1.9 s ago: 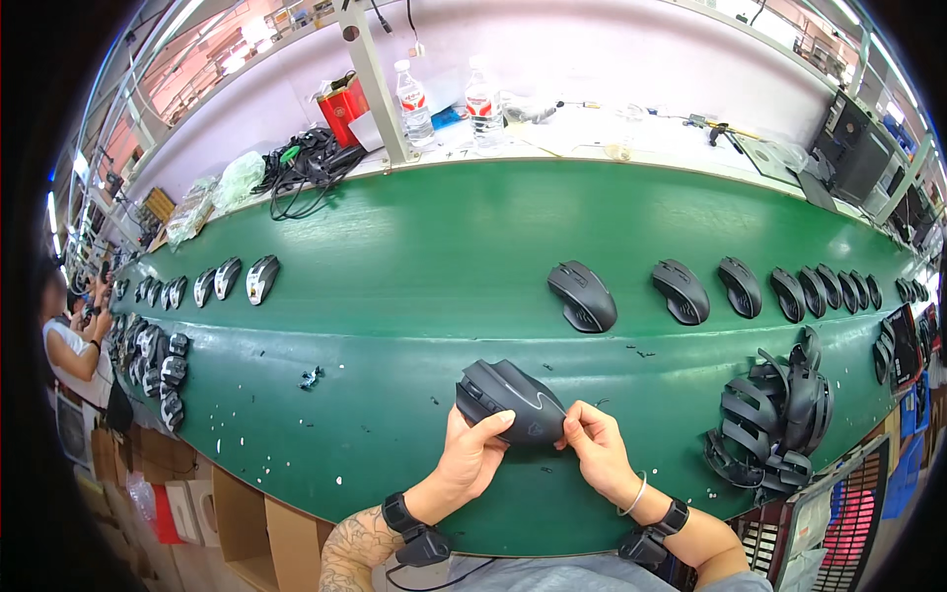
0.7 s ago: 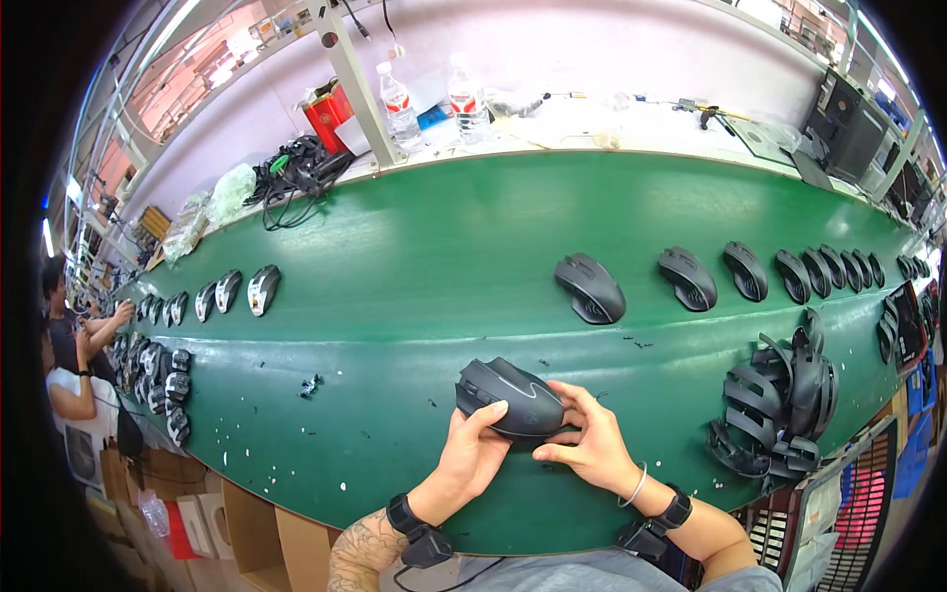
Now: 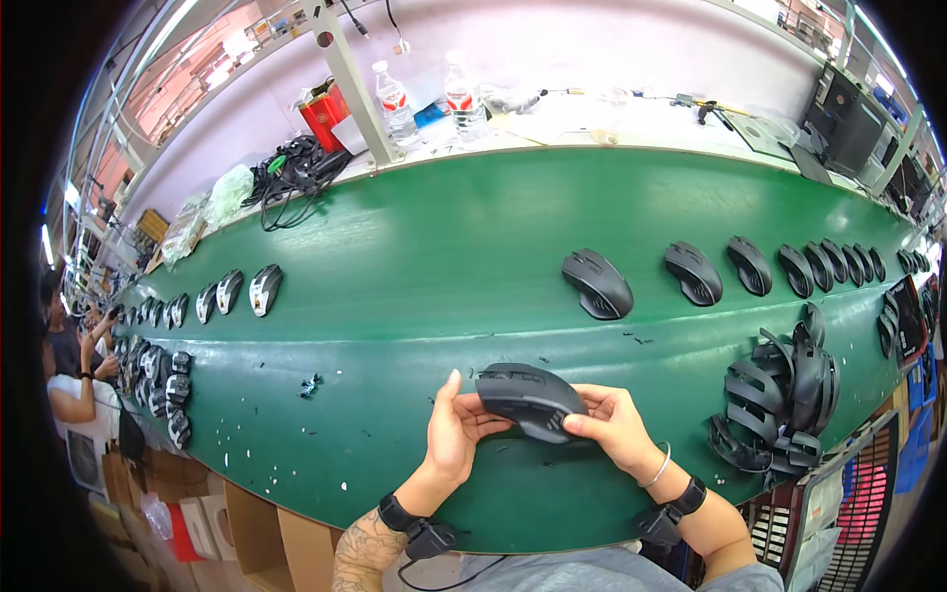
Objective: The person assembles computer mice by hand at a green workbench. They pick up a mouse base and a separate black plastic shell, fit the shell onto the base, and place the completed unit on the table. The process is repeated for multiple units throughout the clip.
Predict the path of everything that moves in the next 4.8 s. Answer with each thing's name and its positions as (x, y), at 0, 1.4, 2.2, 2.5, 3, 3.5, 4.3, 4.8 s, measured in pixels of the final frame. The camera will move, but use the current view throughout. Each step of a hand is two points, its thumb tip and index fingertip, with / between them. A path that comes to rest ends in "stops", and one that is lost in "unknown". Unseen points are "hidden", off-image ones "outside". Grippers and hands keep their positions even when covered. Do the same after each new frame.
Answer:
black computer mouse: (531, 400) (538, 290) (549, 295) stops
black and white mouse base: (265, 290) (265, 290) (265, 290) (265, 290) (265, 290) (265, 290) (300, 270) (439, 368)
black plastic mouse shell: hidden (770, 391) (760, 391) (763, 388) (640, 374) (577, 406) (575, 411) (596, 393)
left hand: (465, 376)/(510, 393) (554, 348)/(529, 331) (717, 394)/(736, 367) (721, 391)/(736, 361) (576, 395)/(598, 353) (536, 394)/(550, 403) (324, 270)/(287, 268) (429, 332)/(457, 330)
right hand: (562, 422)/(553, 387) (535, 476)/(537, 465) (542, 487)/(542, 477) (542, 479)/(539, 467) (603, 397)/(617, 340) (568, 425)/(582, 369) (579, 415)/(585, 393) (595, 401)/(600, 378)

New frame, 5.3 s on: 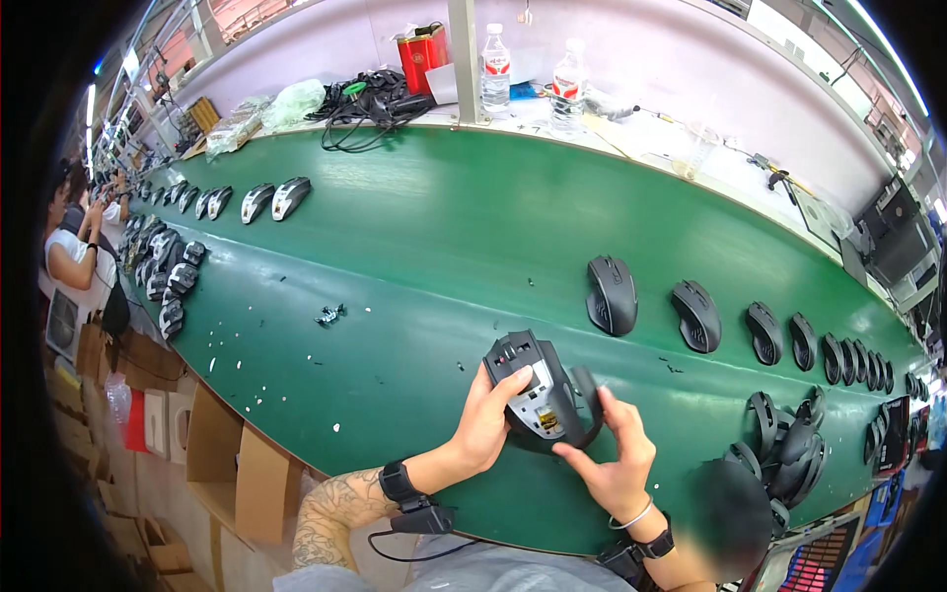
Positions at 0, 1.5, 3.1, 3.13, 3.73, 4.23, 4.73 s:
black and white mouse base: (530, 388) (538, 389) (558, 385) (561, 383) (577, 293) (586, 297) (586, 297)
black plastic mouse shell: (584, 407) (551, 397) (564, 376) (568, 374) (582, 293) (590, 295) (590, 295)
black plastic mouse shell: (739, 468) (739, 468) (739, 468) (739, 468) (739, 468) (740, 468) (754, 407)
left hand: (524, 368)/(524, 350) (535, 396)/(529, 365) (551, 411)/(557, 430) (550, 408)/(555, 427) (564, 301)/(549, 293) (718, 469)/(742, 436) (728, 426)/(751, 385)
right hand: (558, 447)/(601, 390) (577, 422)/(574, 440) (580, 422)/(574, 397) (580, 421)/(579, 391) (582, 425)/(588, 420) (560, 480)/(589, 487) (592, 445)/(612, 452)

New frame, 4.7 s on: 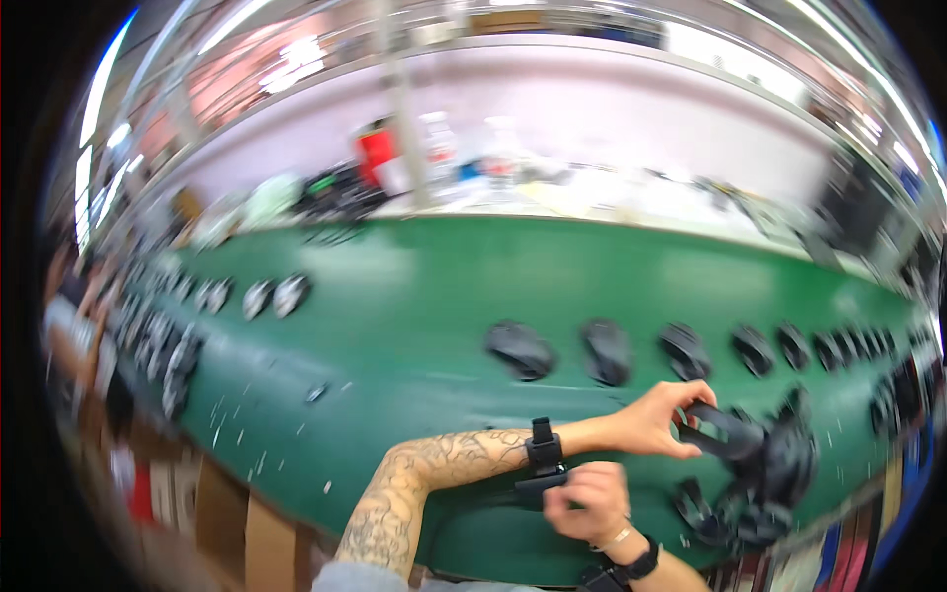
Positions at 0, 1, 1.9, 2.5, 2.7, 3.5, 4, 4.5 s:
black and white mouse base: (290, 295) (290, 295) (304, 288) (387, 315) (438, 394) (505, 446) (498, 455) (492, 441)
black plastic mouse shell: (716, 429) (567, 445) (549, 444) (557, 450) (554, 446) (518, 447) (507, 455) (505, 442)
left hand: (693, 452)/(711, 409) (573, 423)/(570, 431) (325, 286)/(299, 284) (421, 333)/(383, 304) (451, 373)/(440, 364) (494, 428)/(505, 415) (529, 469)/(497, 427) (506, 453)/(489, 416)
right hand: (551, 488)/(568, 491) (574, 439)/(596, 403) (569, 453)/(563, 434) (557, 473)/(564, 442) (548, 477)/(570, 426) (526, 489)/(553, 441) (520, 494)/(535, 447) (551, 464)/(555, 484)

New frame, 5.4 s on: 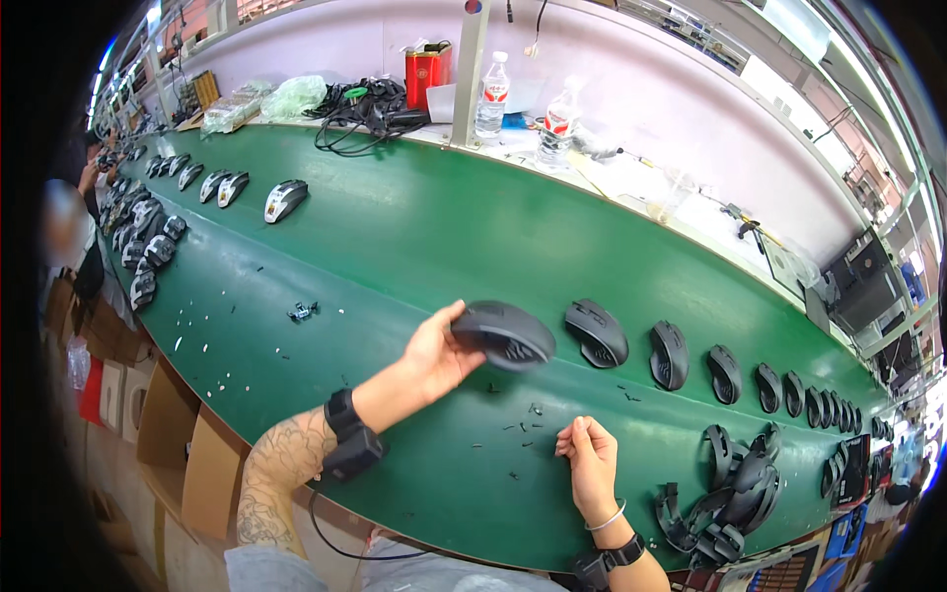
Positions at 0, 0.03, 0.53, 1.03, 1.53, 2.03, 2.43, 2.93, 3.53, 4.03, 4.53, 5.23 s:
black and white mouse base: (595, 333) (595, 333) (595, 333) (612, 339) (652, 347) stops
black and white mouse base: (503, 334) (501, 324) (504, 295) (564, 314) stops
black and white mouse base: (286, 200) (286, 200) (286, 200) (286, 200) (286, 200) (286, 200) (286, 200) (286, 200) (286, 200) (286, 200) (322, 216) (476, 385)
black plastic mouse shell: (599, 332) (599, 332) (599, 332) (616, 341) (656, 350) stops
black plastic mouse shell: (509, 326) (507, 315) (509, 298) (568, 318) stops
black plastic mouse shell: (670, 517) (670, 517) (670, 517) (670, 517) (670, 517) (663, 515) (595, 443) (530, 421) (547, 421) (555, 422) (564, 414) (544, 428)
left hand: (461, 304)/(482, 319) (455, 291)/(475, 304) (502, 252)/(501, 262) (624, 333)/(603, 283) (670, 437)/(698, 404) (636, 509)/(661, 490) (574, 439)/(573, 426) (519, 401)/(518, 420) (521, 404)/(532, 411) (394, 228)/(380, 206) (339, 214)/(311, 190) (469, 360)/(467, 355)
right hand: (578, 419)/(562, 439) (577, 419)/(562, 439) (558, 426)/(546, 442) (552, 429)/(544, 438) (517, 479)/(535, 484) (509, 489)/(525, 493) (530, 455)/(553, 433) (524, 458)/(547, 416) (529, 454)/(568, 400) (540, 450)/(557, 418) (548, 442)/(560, 411) (545, 454)/(573, 416)

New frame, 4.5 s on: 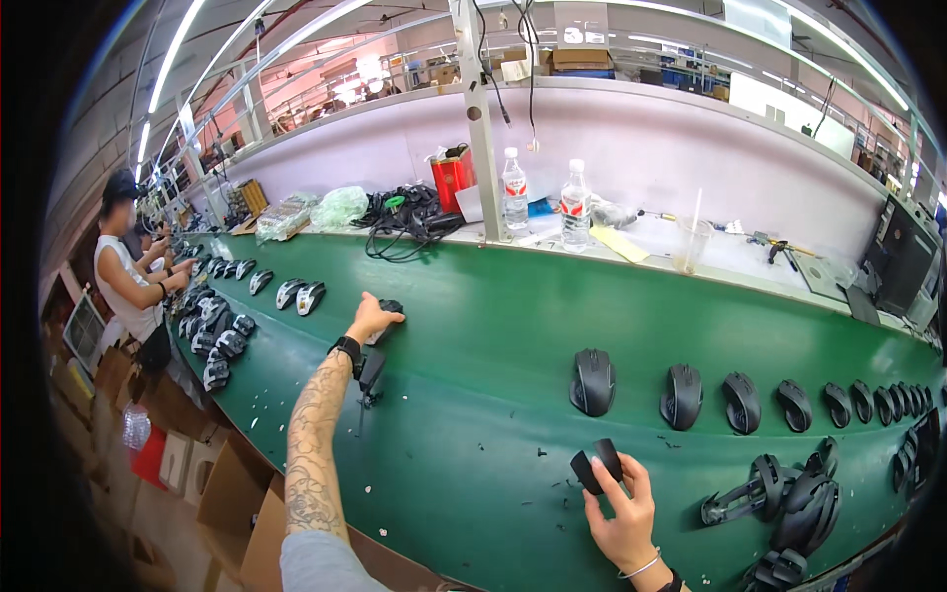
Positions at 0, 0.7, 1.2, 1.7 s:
black and white mouse base: (383, 318) (519, 444) (542, 462) (547, 472)
black plastic mouse shell: (596, 465) (578, 478) (560, 472) (558, 477)
left hand: (398, 316)/(370, 296) (515, 430)/(516, 426) (521, 449)/(535, 442) (574, 498)/(545, 455)
right hand: (592, 494)/(596, 464) (589, 505)/(607, 467) (561, 515)/(596, 470) (561, 518)/(583, 470)

